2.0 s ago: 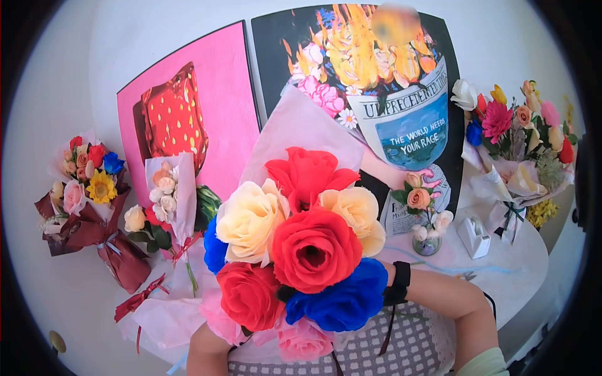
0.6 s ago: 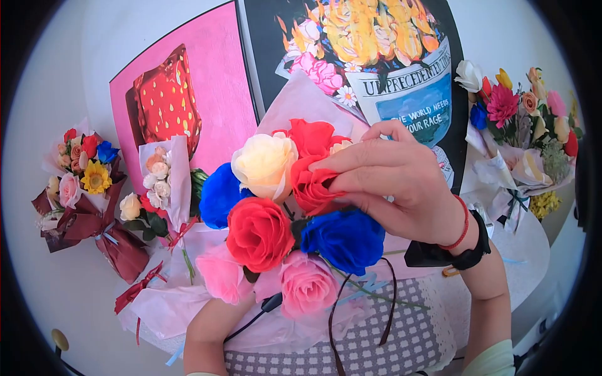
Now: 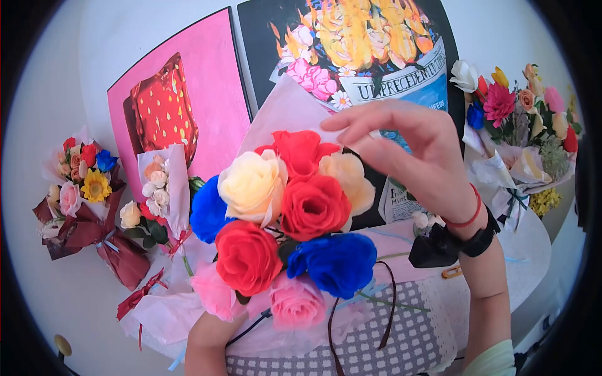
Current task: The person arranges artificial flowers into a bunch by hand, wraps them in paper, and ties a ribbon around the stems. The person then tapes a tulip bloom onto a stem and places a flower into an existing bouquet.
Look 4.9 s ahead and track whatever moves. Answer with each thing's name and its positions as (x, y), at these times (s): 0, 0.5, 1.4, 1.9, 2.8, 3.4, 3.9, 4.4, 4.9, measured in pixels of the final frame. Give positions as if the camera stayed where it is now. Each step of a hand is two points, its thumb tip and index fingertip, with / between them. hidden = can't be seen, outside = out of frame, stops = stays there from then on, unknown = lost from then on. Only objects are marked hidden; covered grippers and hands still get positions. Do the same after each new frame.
bunch of red, blue, cream and pink roses: (284, 224) (293, 242) (296, 255) (359, 194) (332, 196) (322, 221) (341, 237) (346, 237) (353, 242)
pink artificial rose: (297, 301) (296, 332) (338, 337) (439, 223) (398, 186) (369, 236) (387, 274) (411, 279) (411, 293)
left hand: (283, 242)/(283, 225) (284, 211)/(283, 191) (243, 211)/(240, 187) (234, 201)/(230, 172) (301, 247)/(272, 218) (263, 296)/(258, 185) (312, 315)/(305, 214) (294, 283)/(283, 195) (285, 244)/(268, 194)
right hand: (357, 159)/(346, 152) (337, 168)/(335, 161) (336, 289)/(321, 265) (362, 243)/(355, 221) (334, 226)/(321, 209) (323, 241)/(322, 220) (346, 228)/(344, 204) (361, 209)/(351, 189) (370, 213)/(353, 197)

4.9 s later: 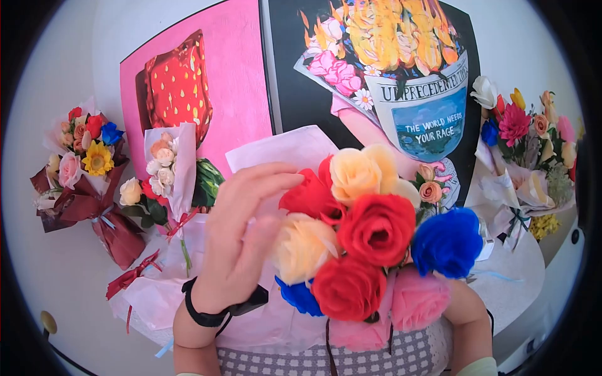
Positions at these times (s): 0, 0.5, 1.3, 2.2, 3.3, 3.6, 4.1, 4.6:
bunch of red, blue, cream and pink roses: (367, 243) (370, 246) (343, 254) (334, 262) (333, 264) (339, 260) (364, 241) (381, 185)
pink artificial rose: (419, 299) (423, 298) (367, 314) hidden (372, 309) (392, 300) (426, 291) (454, 185)
left hand: (309, 239)/(294, 184) (289, 229)/(282, 181) (305, 256)/(307, 240) (302, 276)/(314, 214) (296, 220)/(288, 211) (306, 247)/(295, 216) (310, 303)/(294, 203) (276, 202)/(268, 165)
right hand: (388, 215)/(370, 197) (409, 276)/(385, 251) (346, 264)/(338, 244) unknown

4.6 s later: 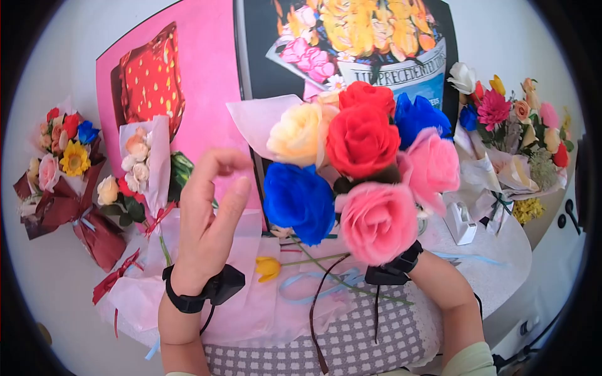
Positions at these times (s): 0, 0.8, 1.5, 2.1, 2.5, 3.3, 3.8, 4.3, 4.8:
bunch of red, blue, cream and pink roses: (356, 169) (245, 152) (239, 159) (241, 161) (275, 212) (286, 239) (297, 261) (298, 248) (277, 238)
pink artificial rose: (432, 167) (290, 105) (265, 137) (225, 197) (308, 291) (329, 316) (333, 341) (303, 340) (289, 329)
left hand: (244, 186)/(235, 149) (297, 199)/(286, 155) (296, 208)/(291, 204) (276, 204)/(271, 192) (283, 206)/(281, 199) (290, 213)/(289, 206) (312, 204)/(311, 198) (316, 210)/(316, 204) (308, 212)/(310, 206)
right hand: (341, 206)/(340, 198) (267, 213)/(271, 205) (270, 234)/(277, 225) (271, 224)/(271, 209) (319, 241)/(307, 225) (398, 167)/(392, 158) (370, 207)/(368, 185) (381, 204)/(379, 194) (384, 174)/(377, 156)

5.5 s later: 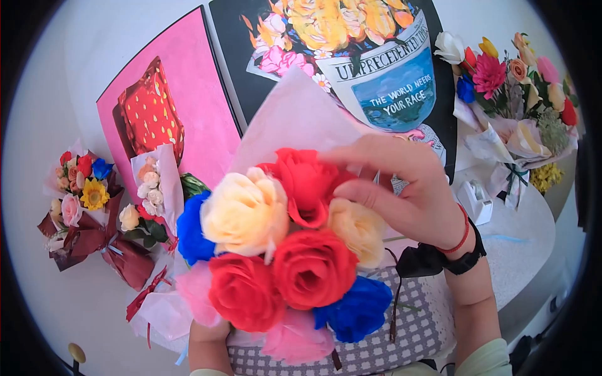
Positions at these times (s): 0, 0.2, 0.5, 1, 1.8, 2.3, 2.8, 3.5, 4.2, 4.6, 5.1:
bunch of red, blue, cream and pink roses: (287, 249) (267, 244) (268, 238) (228, 184) (191, 164) (189, 165) (201, 165) (204, 148) (210, 201) (238, 190) (252, 172)
pink artificial rose: (297, 338) (261, 338) (247, 324) (195, 222) (143, 167) (140, 172) (152, 161) (157, 140) (164, 187) (205, 155) (200, 150)
left hand: (320, 206)/(326, 199) (320, 206)/(327, 200) (320, 206)/(328, 199) (278, 212)/(292, 202) (228, 181)/(256, 174) (228, 188)/(258, 180) (237, 185)/(266, 190) (262, 195)/(277, 168) (222, 163)/(240, 142) (240, 191)/(259, 169) (205, 181)/(216, 173)
right hand: (350, 194)/(339, 171) (377, 127)/(373, 102) (347, 169)/(332, 150) (338, 153)/(328, 130) (296, 234)/(295, 232) (282, 231)/(273, 220) (281, 234)/(273, 247) (295, 215)/(286, 224) (327, 235)/(309, 241) (358, 231)/(335, 238) (364, 208)/(338, 220)

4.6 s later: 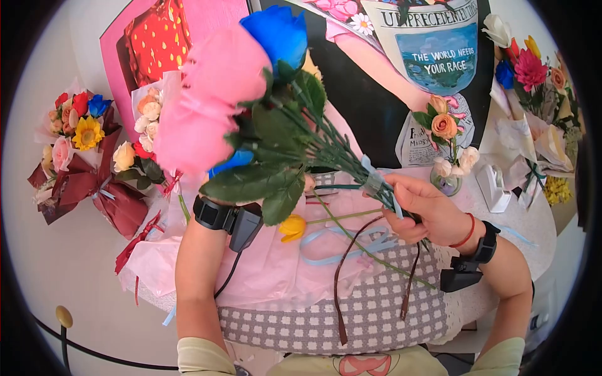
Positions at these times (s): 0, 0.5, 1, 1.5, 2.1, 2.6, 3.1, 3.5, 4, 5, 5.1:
bunch of red, blue, cream and pink roses: (259, 118) (280, 97) (279, 102) (309, 101) (225, 233) (232, 235) (240, 233) (241, 243) (224, 243) (245, 122) (262, 121)
folded pale pink wrapping paper: (160, 265) (160, 265) (190, 249) (312, 267) (287, 278) (291, 277) (291, 280) (284, 277) (277, 270) (173, 144) (206, 93)
pink artificial rose: (224, 70) (218, 63) (227, 69) (304, 36) (188, 199) (196, 208) (215, 197) (207, 212) (185, 207) (228, 173) (247, 185)
left hand: (265, 115)/(291, 93) (217, 106)/(231, 100) (193, 234)/(202, 225) (301, 258)/(323, 239) (228, 293)/(241, 271) (228, 291)/(240, 271) (263, 320)/(265, 303) (304, 275)/(321, 282) (287, 275)/(295, 266) (279, 167)/(297, 167) (270, 170)/(278, 162)
right hand: (401, 186)/(368, 191) (412, 160)/(375, 170) (406, 163)/(372, 171) (431, 177)/(396, 186) (348, 244)/(334, 265) (350, 249)/(341, 267) (350, 248)/(348, 271) (348, 259)/(347, 279) (350, 262)/(343, 284) (343, 187)/(329, 184) (344, 181)/(330, 178)

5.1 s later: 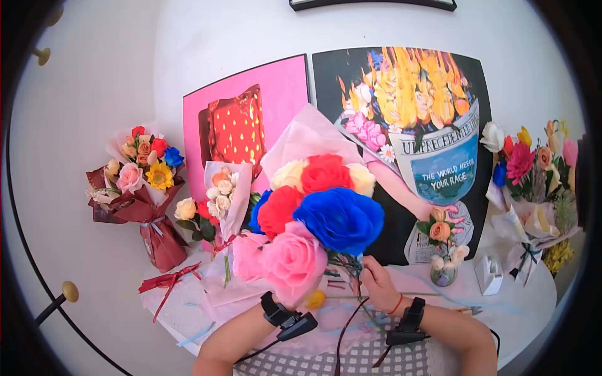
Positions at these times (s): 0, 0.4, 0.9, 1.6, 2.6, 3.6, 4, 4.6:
bunch of red, blue, cream and pink roses: (310, 221) (314, 216) (316, 200) (310, 202) (308, 210) (301, 201) (284, 198) (298, 191)
folded pale pink wrapping paper: (265, 183) (286, 150) (278, 134) (275, 144) (285, 135) (292, 136) (297, 139) (287, 142)
pink artificial rose: (293, 260) (293, 272) (295, 250) (283, 247) (283, 278) (315, 227) (350, 198) (464, 121)
left hand: (304, 255)/(311, 251) (326, 252)/(331, 241) (328, 245)/(333, 242) (330, 269)/(336, 257) (340, 242)/(336, 239) (352, 235)/(347, 227) (346, 239)/(341, 230) (341, 230)/(334, 232)
right hand: (357, 267)/(349, 265) (361, 267)/(355, 257) (351, 260)/(350, 241) (356, 251)/(349, 244) (340, 267)/(350, 248) (332, 246)/(330, 235) (334, 229)/(337, 220) (403, 186)/(390, 185)

